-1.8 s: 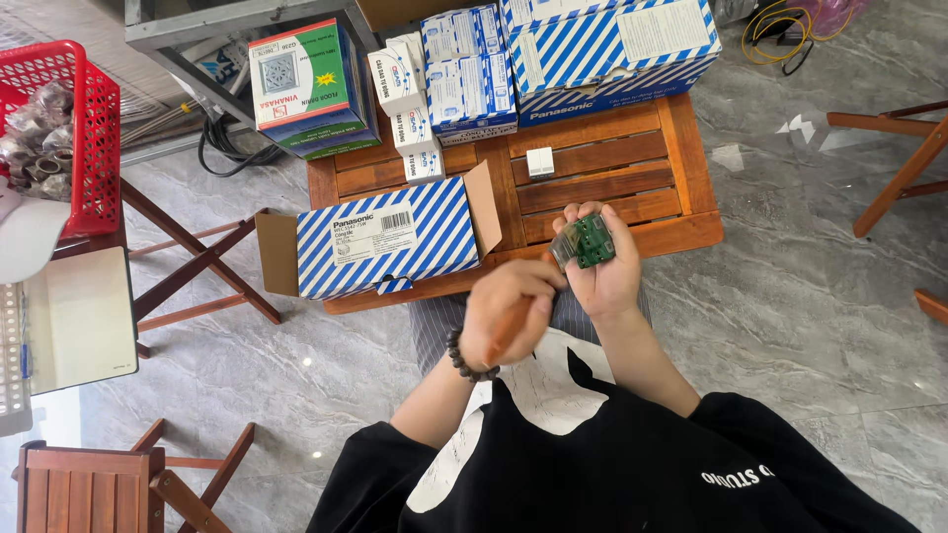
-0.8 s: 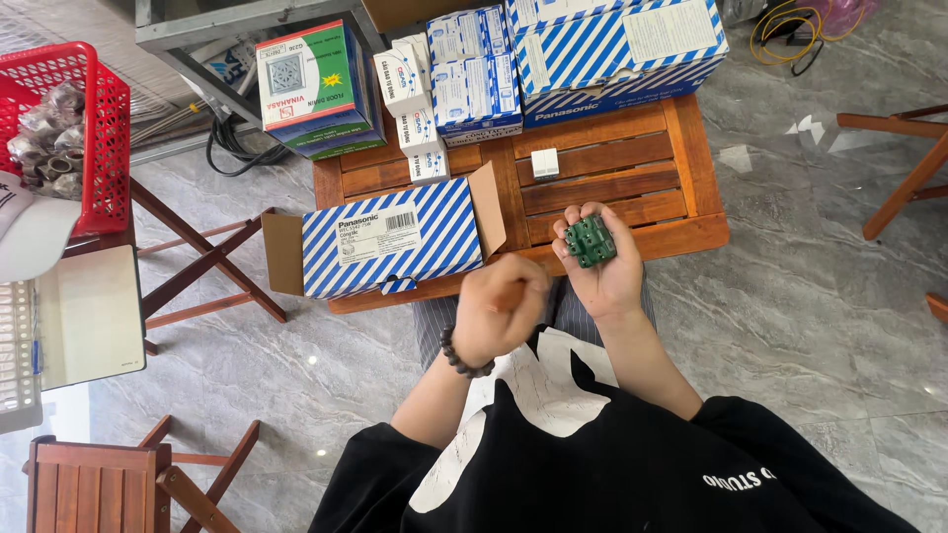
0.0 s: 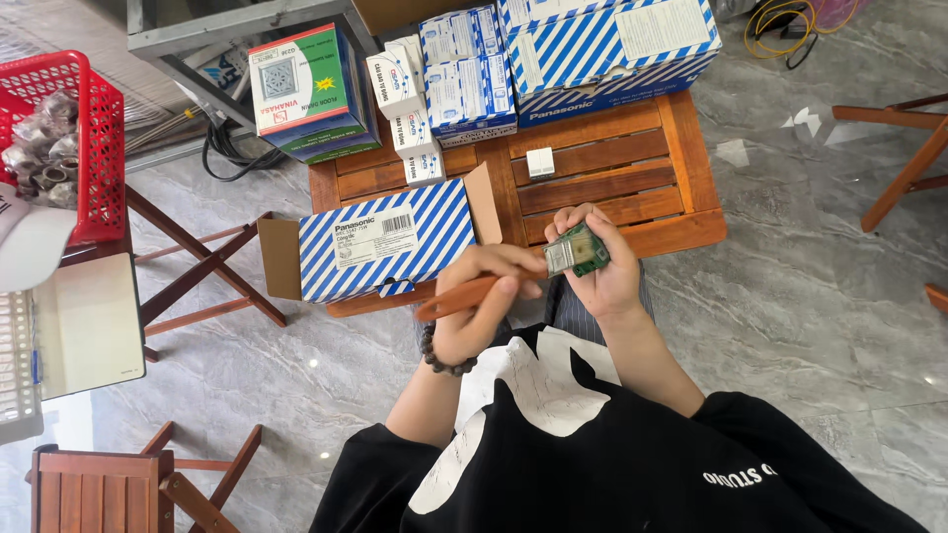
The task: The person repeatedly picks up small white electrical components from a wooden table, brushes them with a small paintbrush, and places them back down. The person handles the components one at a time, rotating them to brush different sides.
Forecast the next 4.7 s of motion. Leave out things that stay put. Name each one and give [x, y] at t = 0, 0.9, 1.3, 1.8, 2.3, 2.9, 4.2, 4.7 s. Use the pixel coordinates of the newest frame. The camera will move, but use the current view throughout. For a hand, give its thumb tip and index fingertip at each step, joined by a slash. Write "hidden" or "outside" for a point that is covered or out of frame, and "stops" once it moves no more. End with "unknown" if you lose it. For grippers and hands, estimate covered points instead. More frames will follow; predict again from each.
wooden-handled paintbrush: [501, 283] [491, 271] [508, 279] [525, 298] [505, 269] [507, 288] [510, 266] [468, 264]
white and green switch module: [584, 250] [578, 248] [578, 244] [582, 235] [575, 228] [568, 244] [567, 249] [562, 248]
left hand: [516, 269]/[522, 280] [501, 268]/[499, 269] [519, 276]/[523, 278] [546, 302]/[548, 313] [523, 276]/[528, 272] [529, 275]/[530, 283] [520, 264]/[524, 267] [486, 255]/[491, 261]
right hand: [592, 219]/[580, 225] [585, 218]/[572, 225] [588, 215]/[570, 220] [604, 205]/[572, 208] [597, 206]/[561, 191] [576, 220]/[556, 226] [576, 220]/[549, 229] [588, 211]/[540, 223]

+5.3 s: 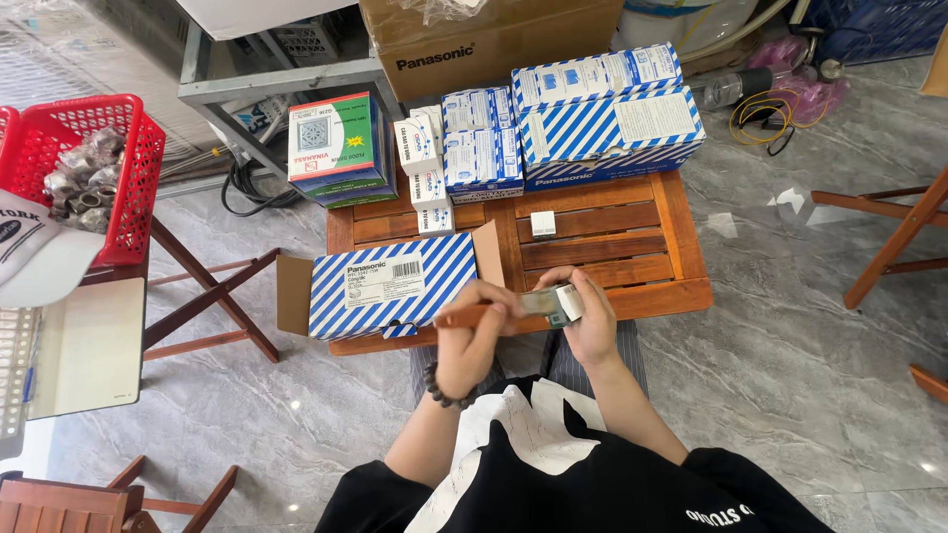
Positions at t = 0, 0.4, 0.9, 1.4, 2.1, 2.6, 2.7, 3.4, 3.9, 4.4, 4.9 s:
wooden-handled paintbrush: [495, 311] [486, 309] [463, 300] [507, 343] [534, 333] [477, 339] [473, 324] [499, 306] [501, 298] [495, 294] [506, 301]
white and green switch module: [563, 305] [563, 305] [566, 279] [566, 278] [566, 270] [560, 271] [561, 266] [534, 288] [540, 296] [531, 298] [545, 292]
left hand: [503, 301]/[509, 307] [499, 299]/[509, 308] [472, 293]/[484, 299] [525, 344]/[532, 338] [557, 336]/[554, 337] [502, 315]/[513, 348] [483, 296]/[505, 337] [524, 275]/[530, 275] [529, 279]/[532, 280] [521, 278]/[527, 281] [545, 308]/[537, 277]
right hand: [576, 273]/[542, 274] [572, 276]/[549, 274] [582, 269]/[558, 251] [582, 264]/[562, 261] [599, 256]/[556, 242] [582, 264]/[559, 238] [582, 264]/[562, 236] [540, 294]/[538, 258] [550, 282]/[538, 262] [530, 310]/[531, 271] [553, 280]/[545, 264]

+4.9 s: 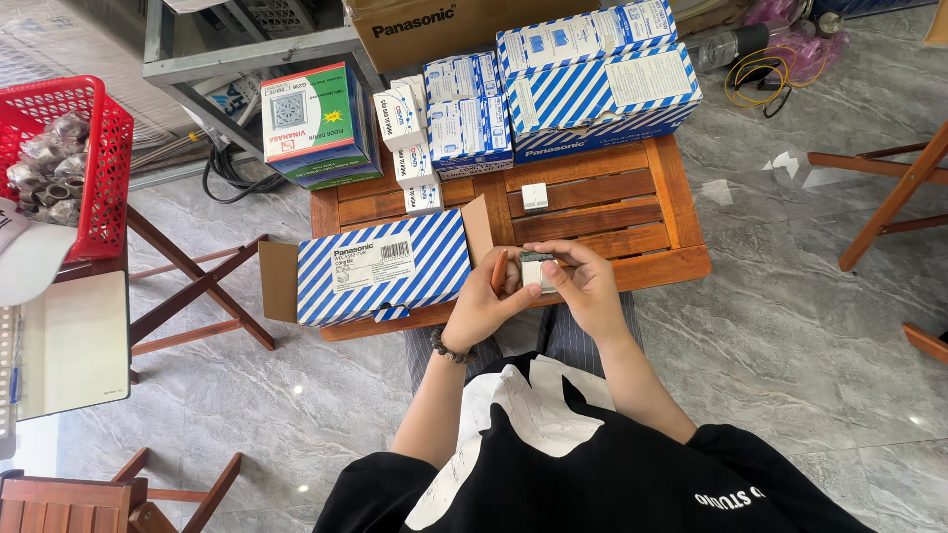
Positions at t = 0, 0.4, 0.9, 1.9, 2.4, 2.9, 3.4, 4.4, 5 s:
wooden-handled paintbrush: [498, 281] [497, 282] [490, 279] [485, 280] [498, 281] [496, 280] [482, 279] [363, 337] [376, 295]
white and green switch module: [538, 271] [540, 273] [522, 272] [516, 274] [527, 264] [529, 277] [528, 271] [399, 319] [403, 282]
blue-striped Panasonic box with side flaps: [382, 266] [382, 266] [382, 266] [382, 266] [382, 266] [382, 266] [382, 266] [382, 266] [361, 267]
left hand: [538, 287]/[529, 256] [535, 278]/[528, 254] [509, 256]/[519, 253] [500, 260]/[503, 262] [528, 269]/[521, 247] [519, 268]/[516, 264] [509, 268]/[510, 253] [409, 333]/[392, 309] [412, 290]/[400, 283]
right hand: [545, 258]/[537, 242] [541, 267]/[535, 243] [519, 290]/[521, 245] [512, 296]/[511, 248] [527, 282]/[528, 238] [531, 268]/[525, 250] [529, 270]/[525, 243] [467, 280]/[482, 236] [512, 212]/[473, 175]

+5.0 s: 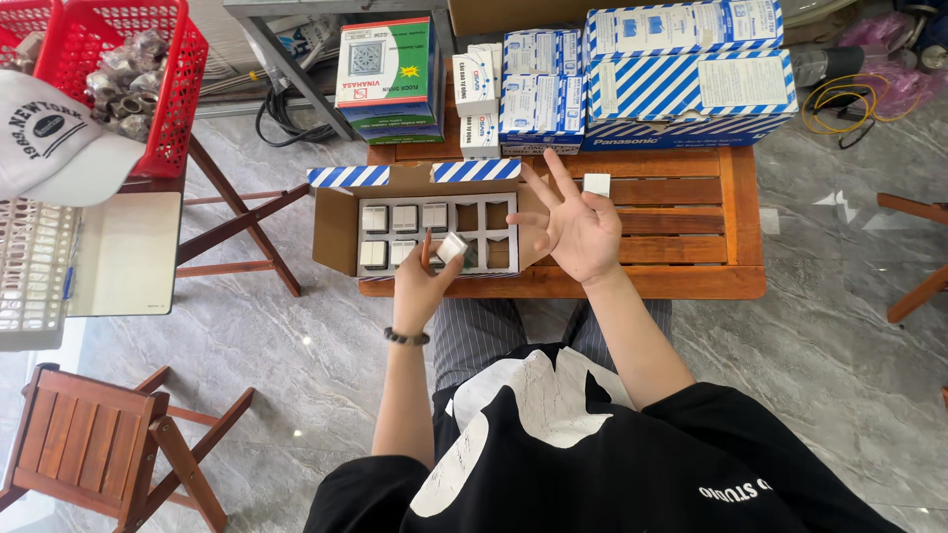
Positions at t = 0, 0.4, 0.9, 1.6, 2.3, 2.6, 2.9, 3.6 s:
wooden-handled paintbrush: [424, 258] [443, 230] [437, 250] [497, 344] [518, 330] [521, 290] [519, 272] [548, 236]
white and green switch module: [452, 249] [465, 209] hidden hidden hidden hidden hidden hidden
white and green switch module: [597, 185] [597, 185] [597, 185] [597, 185] [622, 191] [630, 210] [604, 233] [600, 262]
left hand: [461, 259]/[448, 250] [480, 214]/[451, 213] [480, 223]/[449, 226] [525, 347]/[504, 338] [549, 330]/[522, 350] [533, 290]/[550, 285] [571, 269]/[554, 272] [613, 218]/[570, 238]
right hand: [584, 195]/[546, 152] [595, 197]/[547, 159] [587, 204]/[541, 166] [617, 200]/[611, 163] [594, 203]/[620, 170] [602, 221]/[630, 181] [582, 242]/[599, 205] [584, 271]/[590, 233]

